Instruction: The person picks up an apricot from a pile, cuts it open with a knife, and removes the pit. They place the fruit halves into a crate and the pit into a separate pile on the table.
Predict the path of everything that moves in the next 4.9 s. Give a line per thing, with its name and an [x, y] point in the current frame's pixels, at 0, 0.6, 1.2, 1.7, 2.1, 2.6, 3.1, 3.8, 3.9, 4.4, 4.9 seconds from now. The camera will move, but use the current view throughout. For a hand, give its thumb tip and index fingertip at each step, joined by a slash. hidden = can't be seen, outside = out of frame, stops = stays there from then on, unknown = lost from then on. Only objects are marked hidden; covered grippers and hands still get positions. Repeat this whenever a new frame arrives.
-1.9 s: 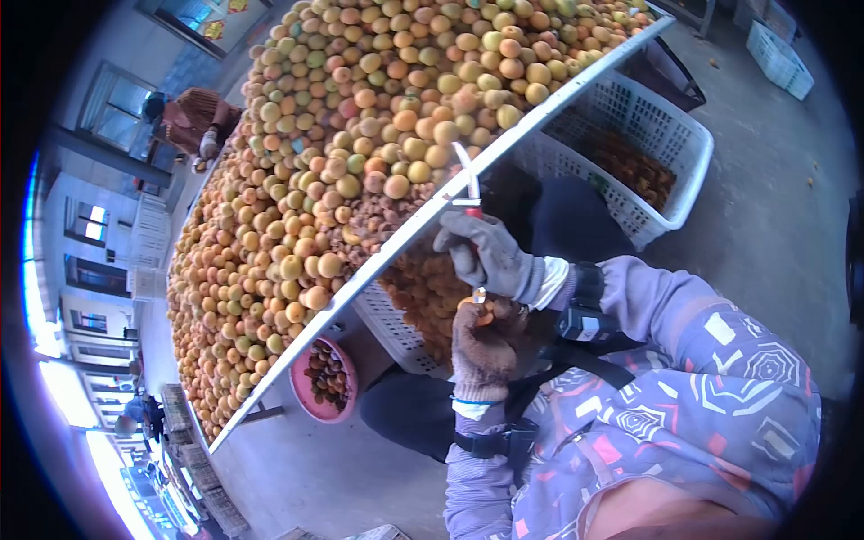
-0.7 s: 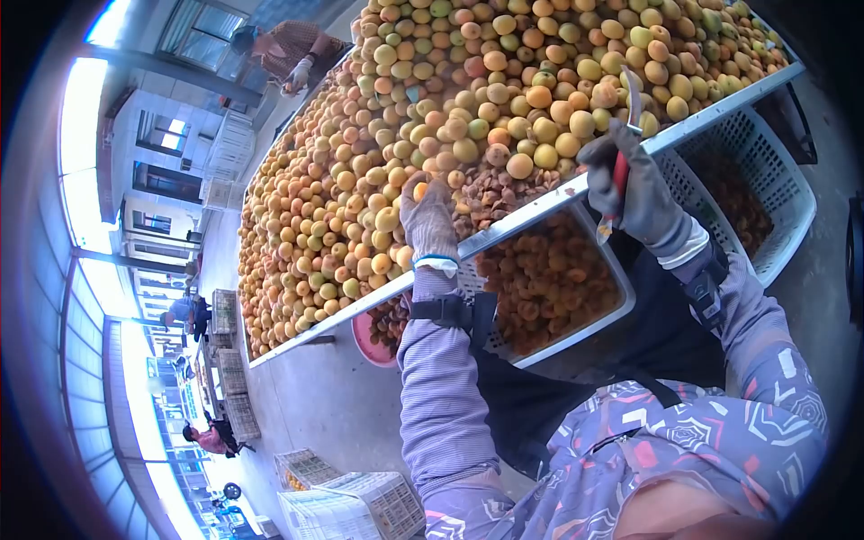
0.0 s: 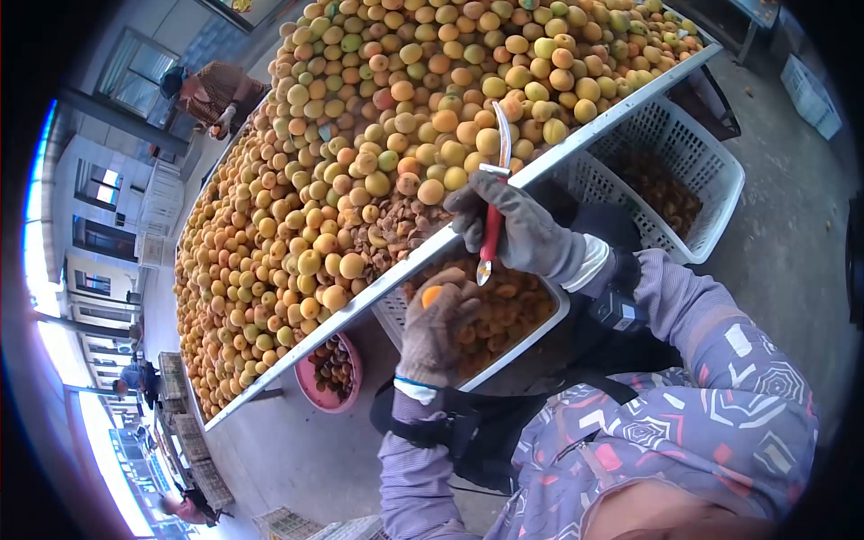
red-handled curved knife: [499, 175] [490, 229] hidden hidden hidden hidden hidden hidden hidden [555, 142] [550, 146]
orange apricot half: [432, 296] [455, 312] [446, 330] [461, 337] [467, 338] [470, 336] [459, 330] hidden hidden hidden hidden
left hand: [462, 289]/[458, 274] [487, 308]/[487, 296] [461, 323]/[463, 319] [480, 330]/[480, 325] [486, 331]/[486, 326] [488, 331]/[487, 323] [478, 326]/[475, 320] [453, 315]/[437, 306] [452, 317]/[438, 302] [404, 228]/[395, 212] [388, 115]/[372, 105]
right hand: [488, 173]/[459, 205] [462, 249]/[452, 255] [811, 206]/[806, 237] unknown

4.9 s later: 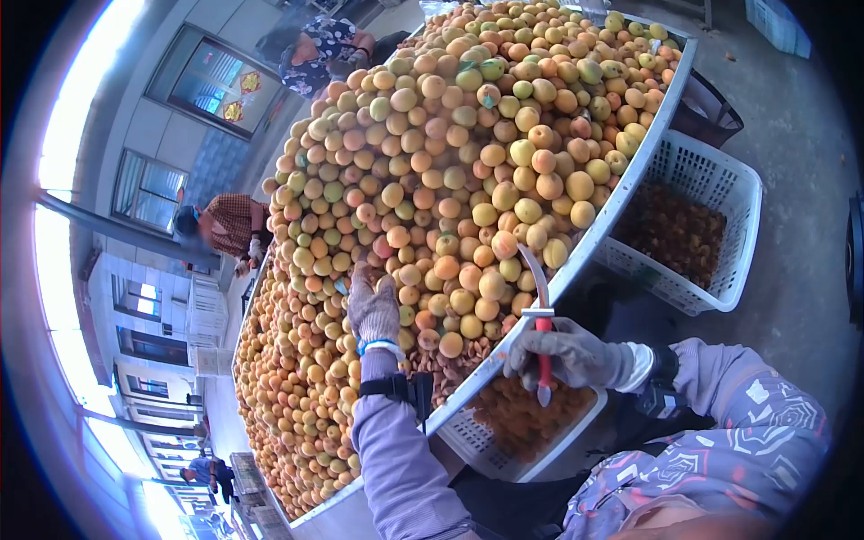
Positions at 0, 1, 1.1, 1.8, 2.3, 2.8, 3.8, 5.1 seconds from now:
red-handled curved knife: [543, 316] [517, 338] [513, 352] [496, 463] [514, 461] [502, 451] [494, 462] [494, 468]
red-blushed apricot: [383, 247] [384, 312] [408, 350] [470, 467] [486, 455] [481, 446] stops
left hand: [388, 281]/[371, 271] [395, 328]/[376, 298] [402, 365]/[394, 333] [478, 478]/[451, 450] [493, 466]/[466, 439] [485, 456]/[465, 433] [483, 452]/[483, 436] [466, 454]/[492, 443]
right hand: [532, 337]/[519, 359] [510, 352]/[510, 378] [500, 367]/[507, 388] [495, 477]/[504, 483] [515, 479]/[527, 477] [500, 463]/[511, 464] [487, 476]/[503, 473] [494, 478]/[506, 492]

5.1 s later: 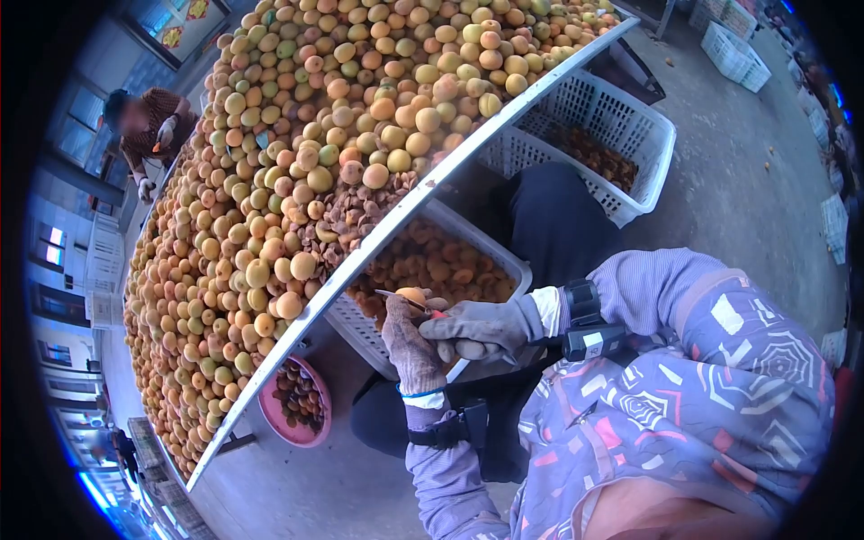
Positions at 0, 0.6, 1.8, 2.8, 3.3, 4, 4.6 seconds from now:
red-handled curved knife: [429, 312] [445, 302] [444, 302] [445, 307] [443, 299] [444, 308] [421, 258]
left hand: [390, 300]/[420, 293] [416, 294]/[433, 287] [401, 297]/[421, 291] [397, 300]/[416, 289] [418, 293]/[429, 287] [417, 294]/[437, 292] [445, 298]/[402, 280]
right hand: [431, 322]/[445, 354] [445, 317]/[473, 334] [446, 320]/[459, 319] [444, 333]/[463, 336] [448, 320]/[452, 317] [442, 341]/[460, 355] [413, 283]/[409, 286]

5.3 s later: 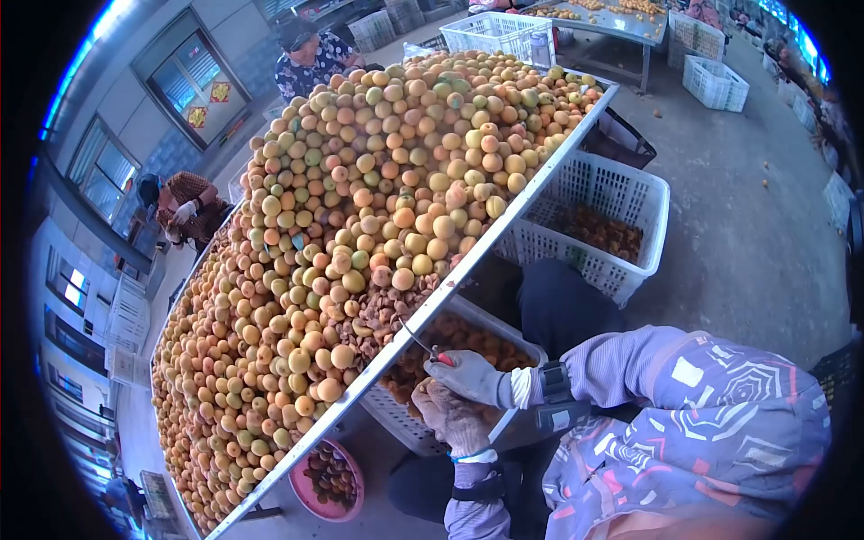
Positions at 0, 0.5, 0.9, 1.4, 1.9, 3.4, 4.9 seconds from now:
red-handled curved knife: [435, 354] [426, 359] [427, 357] [414, 380] [441, 339] [440, 307] [468, 297]
red-blushed apricot: [429, 387] hidden hidden hidden [441, 377] [463, 380] [474, 380]
left hand: [442, 381]/[439, 380] [436, 387]/[434, 383] [434, 381]/[429, 373] [427, 390]/[431, 377] [416, 388]/[428, 378] [482, 379]/[456, 358] [488, 384]/[464, 359]
right hand: [425, 364]/[434, 373] [421, 372]/[429, 377] [420, 371]/[427, 373] [419, 390]/[428, 380] [446, 381]/[432, 359] [420, 328]/[426, 345] [450, 299]/[459, 316]

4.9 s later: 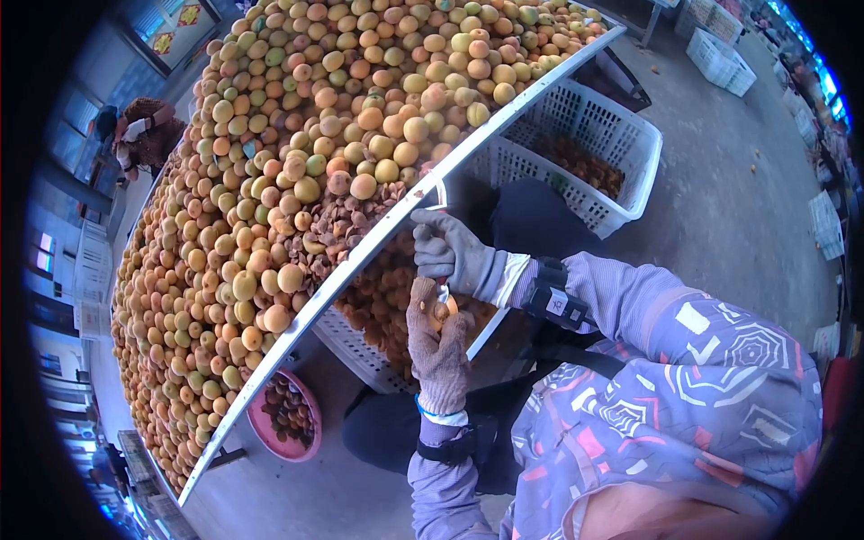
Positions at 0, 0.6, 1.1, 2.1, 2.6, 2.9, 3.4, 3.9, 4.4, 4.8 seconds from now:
red-handled curved knife: [440, 211] [426, 210] [429, 219] [426, 160] [434, 135] [430, 157] [422, 173] [434, 153] [446, 132] [438, 147]
red-blushed apricot: [441, 310] [448, 313] [450, 313] [393, 315] [383, 302] hidden hidden hidden hidden hidden
left hand: [458, 317]/[431, 285] [461, 313]/[443, 295] [469, 309]/[440, 294] [373, 307]/[384, 297] [368, 293]/[370, 285] [342, 300]/[335, 287] [262, 248]/[252, 241] [299, 183]/[279, 175] [350, 163]/[327, 154] [350, 164]/[327, 153]
right hand: [418, 212]/[427, 233] [403, 240]/[404, 257] [408, 231]/[414, 259] [400, 167]/[402, 195] [408, 144]/[414, 174] [410, 165]/[417, 199] [413, 183]/[419, 215] [426, 163]/[433, 202] [432, 138]/[430, 166] [428, 153]/[424, 188]

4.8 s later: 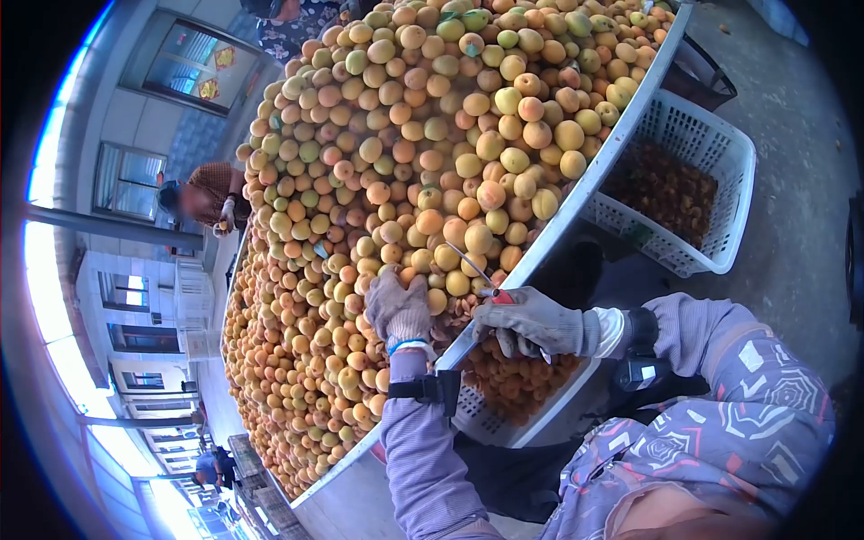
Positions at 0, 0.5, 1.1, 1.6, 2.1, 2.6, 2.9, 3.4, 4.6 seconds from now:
red-handled curved knife: [495, 293] [476, 352] [495, 404] [499, 402] [492, 410] [485, 407] [481, 410] [476, 423] [481, 399]
orange apricot: [418, 327] [422, 347] [471, 392] [473, 398] [466, 402] [464, 404] [459, 407] [461, 408] [475, 413]
left hand: [418, 280]/[393, 268] [431, 360]/[413, 335] [474, 406]/[460, 381] [481, 409]/[466, 382] [467, 410]/[461, 389] [455, 410]/[467, 393] [449, 414]/[465, 395] [454, 419]/[467, 403] [459, 414]/[471, 398]
right hand: [483, 314]/[485, 339] [472, 368]/[472, 380] [492, 426]/[513, 426] [495, 424]/[513, 422] [488, 426]/[495, 421] [482, 425]/[479, 420] [480, 427]/[482, 423] [472, 435]/[480, 439] [479, 416]/[478, 418]

